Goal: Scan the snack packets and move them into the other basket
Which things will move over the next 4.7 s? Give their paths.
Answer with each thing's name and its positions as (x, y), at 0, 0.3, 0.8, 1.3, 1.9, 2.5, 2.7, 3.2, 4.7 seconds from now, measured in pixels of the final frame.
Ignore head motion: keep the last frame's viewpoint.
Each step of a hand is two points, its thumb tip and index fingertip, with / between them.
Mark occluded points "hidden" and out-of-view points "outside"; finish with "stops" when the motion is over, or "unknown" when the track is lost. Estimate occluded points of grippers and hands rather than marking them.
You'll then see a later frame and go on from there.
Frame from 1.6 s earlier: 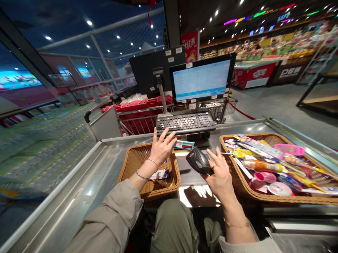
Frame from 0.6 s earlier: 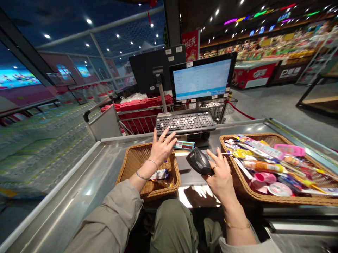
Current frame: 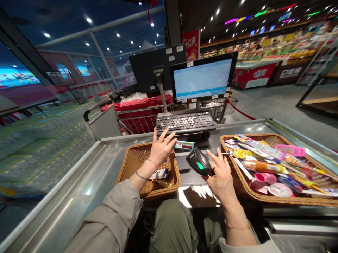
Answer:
black handheld barcode scanner: (199, 161) (202, 159) (212, 158) (227, 158) (251, 159) (283, 163) (295, 167) (321, 172) (202, 156)
light blue striped snack packet: (184, 145) (184, 145) (190, 145) (201, 144) (219, 140) (244, 139) (256, 139) (274, 140) hidden
left hand: (174, 145)/(178, 140) (174, 146)/(178, 140) (179, 148)/(183, 141) (191, 149)/(191, 140) (208, 148)/(206, 137) (230, 147)/(229, 137) (240, 147)/(239, 136) (260, 148)/(257, 138) (165, 155)/(160, 144)
right hand: (202, 169)/(203, 164) (206, 168)/(205, 162) (215, 167)/(216, 162) (231, 169)/(230, 161) (247, 168)/(251, 164) (271, 169)/(284, 165) (281, 171)/(298, 166) (300, 175)/(325, 175) (203, 167)/(204, 164)

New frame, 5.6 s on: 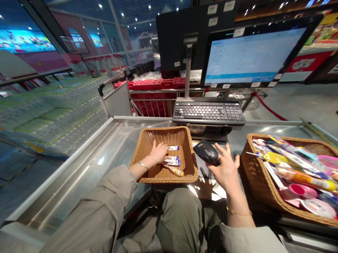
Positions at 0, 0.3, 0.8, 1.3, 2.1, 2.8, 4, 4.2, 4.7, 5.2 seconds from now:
black handheld barcode scanner: (206, 152) (207, 152) (208, 152) (209, 153) (212, 152) (231, 151) (238, 152) stops
white and blue snack stick packet: (171, 159) (171, 159) (170, 159) (172, 156) (176, 134) (207, 130) (226, 130) stops
left hand: (168, 157)/(170, 150) (167, 161)/(168, 152) (163, 164)/(163, 160) (165, 158)/(163, 156) (168, 140)/(169, 136) (192, 137)/(191, 131) (210, 138)/(208, 132) stops
right hand: (208, 161)/(209, 160) (209, 161)/(210, 161) (209, 162)/(210, 161) (210, 162)/(212, 162) (213, 162)/(214, 161) (229, 161)/(230, 160) (235, 161)/(238, 159) stops

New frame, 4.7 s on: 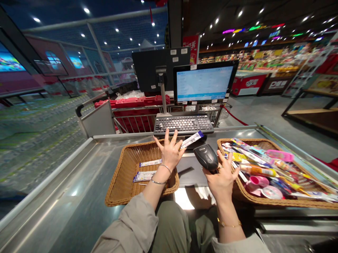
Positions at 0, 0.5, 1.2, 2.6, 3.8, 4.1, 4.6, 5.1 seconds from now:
black handheld barcode scanner: (206, 157) (207, 158) (212, 157) (259, 163) (322, 183) (304, 177) (246, 161) (207, 154)
white and blue snack stick packet: (191, 139) (191, 139) (195, 139) (235, 137) (270, 151) hidden hidden hidden
left hand: (185, 147)/(184, 142) (186, 147)/(184, 142) (189, 147)/(187, 142) (226, 147)/(222, 142) (272, 151)/(264, 141) (245, 151)/(240, 138) (200, 151)/(196, 140) (165, 154)/(163, 146)
right hand: (205, 165)/(208, 165) (206, 165)/(208, 164) (209, 165)/(213, 160) (246, 165)/(266, 163) (294, 180)/(329, 188) (279, 174)/(308, 181) (233, 165)/(257, 159) (203, 162)/(210, 154)

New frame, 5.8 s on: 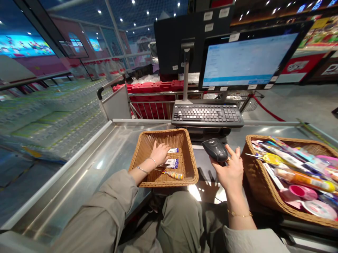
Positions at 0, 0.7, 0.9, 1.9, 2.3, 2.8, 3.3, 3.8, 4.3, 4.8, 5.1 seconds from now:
black handheld barcode scanner: (215, 150) (216, 151) (218, 152) (222, 152) (224, 153) (229, 154) stops
white and blue snack stick packet: (170, 162) (169, 162) (170, 162) (173, 145) (182, 139) (198, 136) (209, 135) stops
left hand: (169, 156)/(171, 150) (161, 163)/(163, 162) (162, 163)/(163, 163) (164, 148)/(166, 146) (172, 144)/(173, 141) (187, 142)/(186, 139) (197, 142)/(196, 139) stops
right hand: (212, 158)/(215, 158) (212, 159)/(217, 158) (214, 160)/(218, 158) (219, 160)/(222, 158) (221, 161)/(225, 159) (225, 163)/(230, 159) stops

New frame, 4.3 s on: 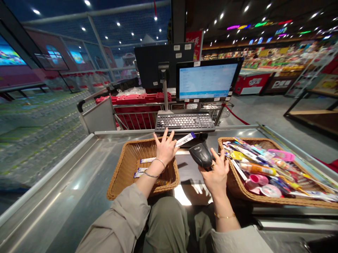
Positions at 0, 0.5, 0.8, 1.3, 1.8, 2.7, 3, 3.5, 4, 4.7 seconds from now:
black handheld barcode scanner: (201, 155) (201, 155) (201, 155) (200, 156) (199, 157) (207, 156) (213, 156) (227, 157) (243, 158) (268, 164)
white and blue snack stick packet: (185, 140) (185, 140) (185, 140) (185, 138) (183, 136) (187, 137) (192, 137) (201, 137) (212, 136) (236, 137)
left hand: (178, 147)/(178, 144) (178, 147)/(178, 144) (179, 147)/(178, 144) (178, 145)/(177, 143) (176, 144)/(176, 141) (181, 145)/(180, 142) (186, 145)/(185, 142) (194, 145)/(192, 141) (205, 145)/(202, 141) (227, 147)/(224, 144)
right hand: (201, 164)/(203, 161) (201, 164)/(203, 161) (201, 164)/(203, 160) (200, 165)/(202, 163) (201, 166)/(202, 164) (205, 165)/(208, 161) (210, 164)/(214, 159) (222, 165)/(230, 156) (233, 164)/(252, 156) (253, 164)/(272, 164)

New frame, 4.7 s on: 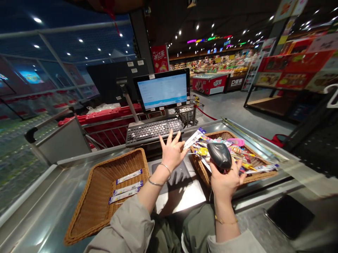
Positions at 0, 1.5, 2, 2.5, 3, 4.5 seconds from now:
black handheld barcode scanner: (219, 155) (227, 157) (195, 155) (179, 157) (171, 161) (168, 162)
left hand: (188, 148)/(186, 146) (198, 148)/(193, 138) (169, 156)/(164, 146) (146, 163)/(142, 154) (133, 171)/(129, 161) (128, 198)/(129, 187)
right hand: (208, 159)/(223, 155) (215, 159)/(230, 157) (189, 161)/(202, 151) (177, 164)/(182, 158) (170, 168)/(173, 163) (166, 170)/(170, 164)

